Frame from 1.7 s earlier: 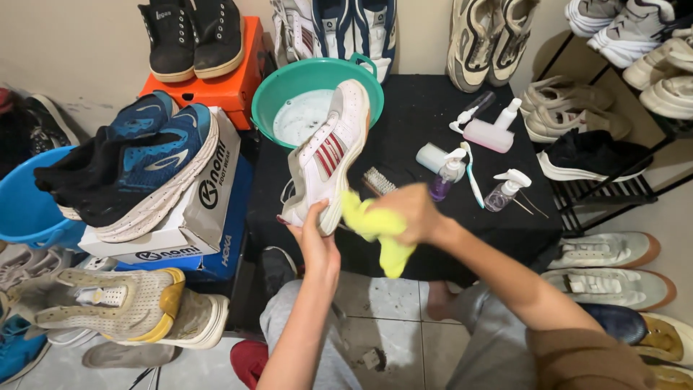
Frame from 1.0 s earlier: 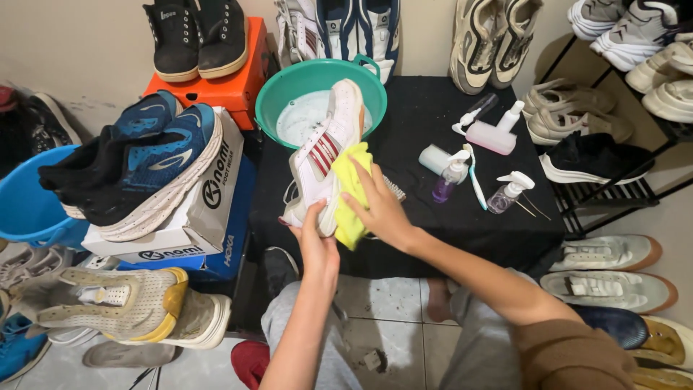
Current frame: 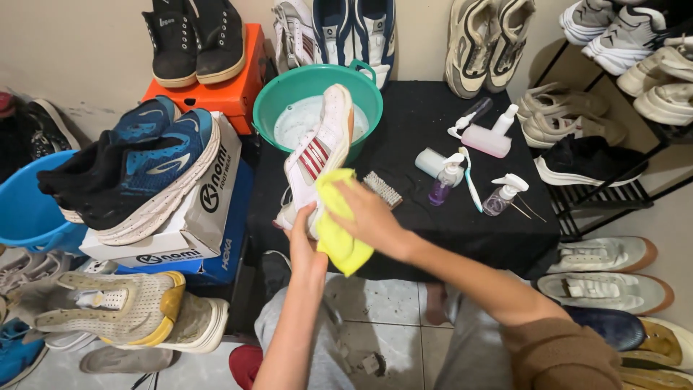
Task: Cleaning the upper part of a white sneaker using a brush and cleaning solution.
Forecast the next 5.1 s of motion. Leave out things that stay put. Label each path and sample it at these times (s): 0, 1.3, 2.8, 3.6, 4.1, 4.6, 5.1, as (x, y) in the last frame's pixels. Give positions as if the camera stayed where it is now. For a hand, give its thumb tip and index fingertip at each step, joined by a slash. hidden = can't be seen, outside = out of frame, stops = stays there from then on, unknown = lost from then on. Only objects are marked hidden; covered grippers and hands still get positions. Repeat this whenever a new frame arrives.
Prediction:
white sneaker with red stripes: (317, 158) (313, 160) (331, 162) (336, 165) (337, 167) (333, 165) (341, 169)
yellow cloth: (340, 222) (332, 191) (386, 214) (382, 140) (394, 132) (377, 121) (397, 131)
left hand: (314, 202)/(289, 210) (312, 201)/(293, 209) (326, 199)/(278, 206) (334, 200)/(276, 201) (330, 202)/(274, 201) (333, 202)/(278, 205) (336, 205)/(290, 194)
right hand: (330, 215)/(333, 184) (337, 215)/(330, 186) (398, 202)/(386, 193) (375, 107)/(381, 91) (413, 101)/(403, 97) (371, 115)/(367, 107) (423, 101)/(412, 92)

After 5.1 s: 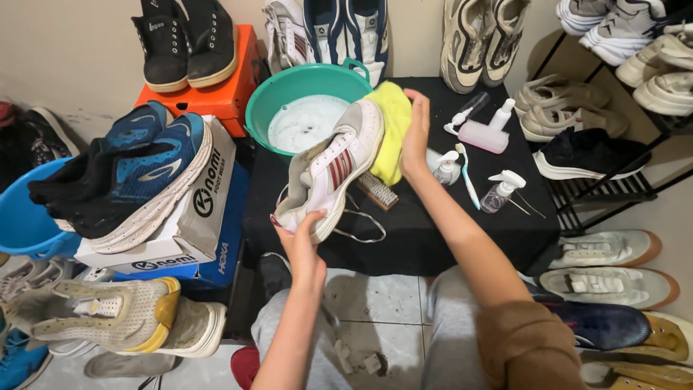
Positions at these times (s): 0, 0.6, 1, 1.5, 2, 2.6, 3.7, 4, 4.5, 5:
white sneaker with red stripes: (334, 170) (334, 170) (327, 168) (329, 167) (323, 167) (317, 166) stops
yellow cloth: (391, 130) (381, 131) (374, 125) (385, 140) (369, 131) (395, 155) (423, 121) (402, 44) (364, 74) (358, 75)
left hand: (329, 207)/(283, 196) (330, 207)/(286, 195) (324, 206)/(275, 206) (321, 207)/(272, 209) (317, 205)/(281, 209) (310, 200)/(303, 205) (305, 200)/(309, 208) (305, 207)/(308, 203) (304, 211)/(311, 205) (305, 194)/(308, 205)
right hand: (416, 99)/(405, 89) (377, 116)/(389, 99) (384, 105)/(376, 89) (392, 108)/(391, 100) (359, 157)/(353, 140) (431, 130)/(424, 118) (450, 86)/(452, 77) (430, 30)/(430, 20) (395, 78)/(391, 71) (376, 93)/(373, 82)

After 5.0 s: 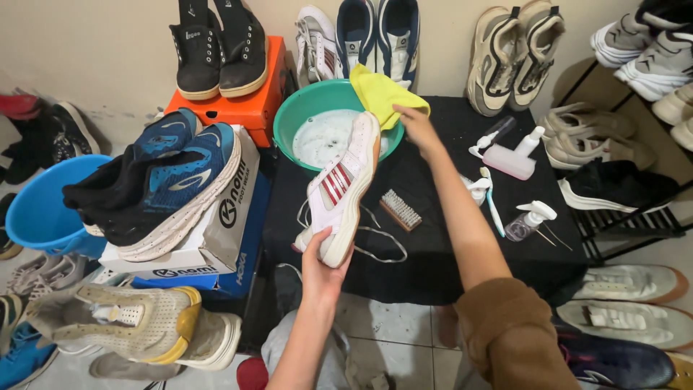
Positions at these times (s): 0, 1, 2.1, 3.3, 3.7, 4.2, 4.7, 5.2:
white sneaker with red stripes: (341, 186) (344, 189) (343, 190) (380, 212) (407, 205) (390, 234) (371, 231) (372, 229)
yellow cloth: (384, 95) (389, 103) (395, 105) stops
wooden scrub brush: (401, 210) (401, 210) (401, 215) hidden hidden hidden (414, 219) (414, 219)
left hand: (330, 221)/(331, 229) (331, 224)/(330, 231) (331, 226)/(330, 231) (373, 246)/(343, 226) (379, 249)/(346, 215) (389, 240)/(348, 196) (420, 240)/(340, 210) (405, 247)/(337, 203)
right hand: (402, 114)/(400, 102) (417, 118)/(422, 109) (403, 236)/(398, 233) (417, 197)/(398, 199) (424, 192)/(420, 192) (393, 234)/(407, 201) (376, 252)/(389, 216) (395, 263)/(394, 227)

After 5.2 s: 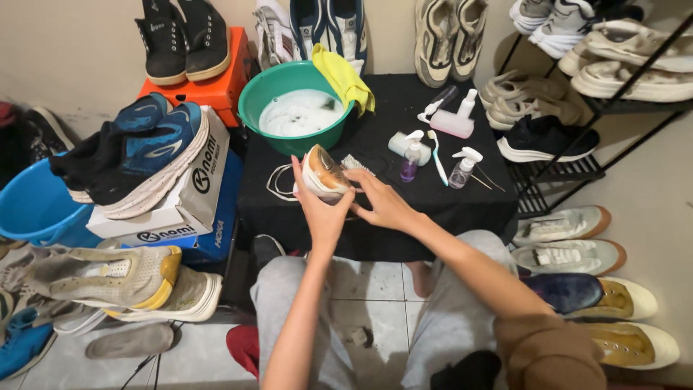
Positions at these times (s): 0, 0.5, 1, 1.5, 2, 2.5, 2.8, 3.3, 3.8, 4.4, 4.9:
white sneaker with red stripes: (325, 177) (310, 178) (327, 172) (362, 177) (362, 179) (355, 174) (328, 174) (323, 177) (321, 180) (338, 180) (353, 181)
wooden scrub brush: (356, 167) (356, 167) (356, 167) (356, 167) (356, 167) (356, 167) (356, 167) (356, 167) (360, 175) (376, 163) (392, 172)
spray bottle of purple cleaner: (412, 157) (412, 157) (410, 148) (398, 161) (404, 162) (423, 137) (431, 150) (420, 150) stops
left hand: (353, 188)/(293, 155) (319, 176)/(291, 169) (340, 180)/(308, 166) (386, 197)/(359, 172) (389, 202)/(366, 178) (375, 193)/(347, 177) (336, 184)/(308, 176) (334, 185)/(305, 179) (336, 185)/(303, 182) (358, 187)/(322, 179) (387, 204)/(359, 185)
right hand: (349, 206)/(344, 174) (405, 145)/(435, 126) (396, 149)/(409, 143) (393, 181)/(386, 160) (397, 178)/(382, 161) (413, 146)/(431, 121) (430, 140)/(430, 138) (415, 148)/(446, 124) (363, 191)/(373, 174) (370, 171)/(383, 153) (378, 191)/(377, 170)

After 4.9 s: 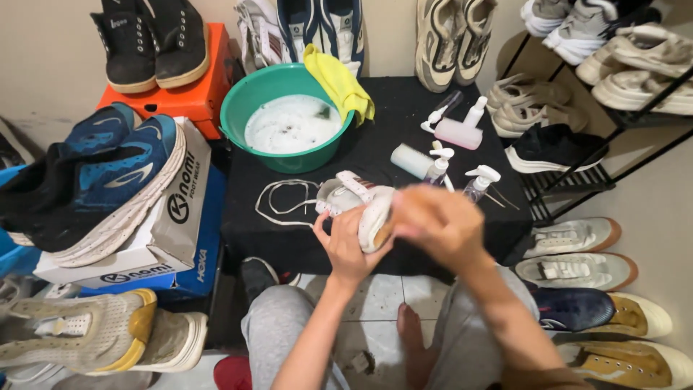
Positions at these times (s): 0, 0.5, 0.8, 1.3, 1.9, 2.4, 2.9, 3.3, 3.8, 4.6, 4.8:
white sneaker with red stripes: (360, 207) (364, 205) (366, 205) (369, 205) (366, 205) (369, 206) (369, 205) (377, 203) stops
wooden scrub brush: (414, 212) (407, 228) (410, 225) (402, 243) (396, 249) (426, 219) (399, 250) (408, 243) (424, 240) (425, 232) (409, 249)
left hand: (399, 236)/(366, 212) (402, 242)/(367, 216) (403, 238)/(371, 217) (399, 254)/(370, 217) (395, 234)/(365, 220) (400, 232)/(369, 219) (399, 250)/(370, 218) (403, 244)/(384, 217) (399, 240)/(391, 221) (410, 250)/(384, 221) (397, 242)/(385, 219)
right hand: (392, 228)/(392, 202) (386, 244)/(387, 223) (388, 241)/(394, 227) (382, 249)/(385, 238) (384, 261)/(382, 250) (397, 239)/(400, 222) (380, 262)/(375, 247) (387, 252)/(390, 237) (401, 256)/(403, 238) (403, 246)/(408, 221) (392, 256)/(398, 236)

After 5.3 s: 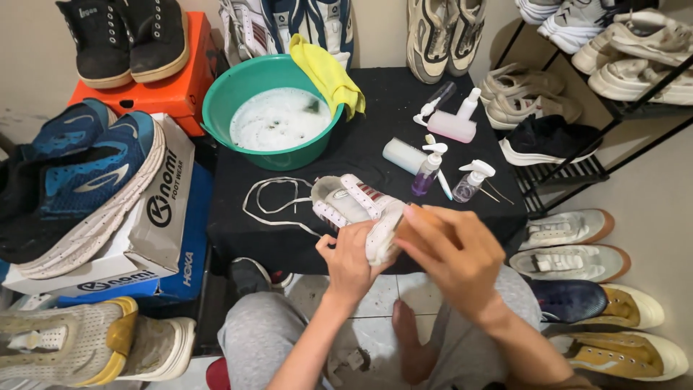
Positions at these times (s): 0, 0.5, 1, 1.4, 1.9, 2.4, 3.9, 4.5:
wooden scrub brush: (419, 229) (383, 268) (413, 235) (394, 256) (405, 246) (388, 259) (393, 268) (397, 265)
left hand: (397, 248)/(373, 221) (391, 240)/(367, 221) (399, 255)/(362, 219) (380, 242)/(360, 219) (390, 240)/(360, 222) (380, 237)/(350, 223) (379, 252)/(362, 232) (377, 251)/(364, 231)
right hand: (394, 242)/(404, 219) (377, 272)/(376, 252) (387, 249)/(397, 225) (367, 266)/(372, 249) (375, 260)/(381, 239) (361, 272)/(366, 257) (377, 275)/(378, 258) (379, 277)/(380, 252)

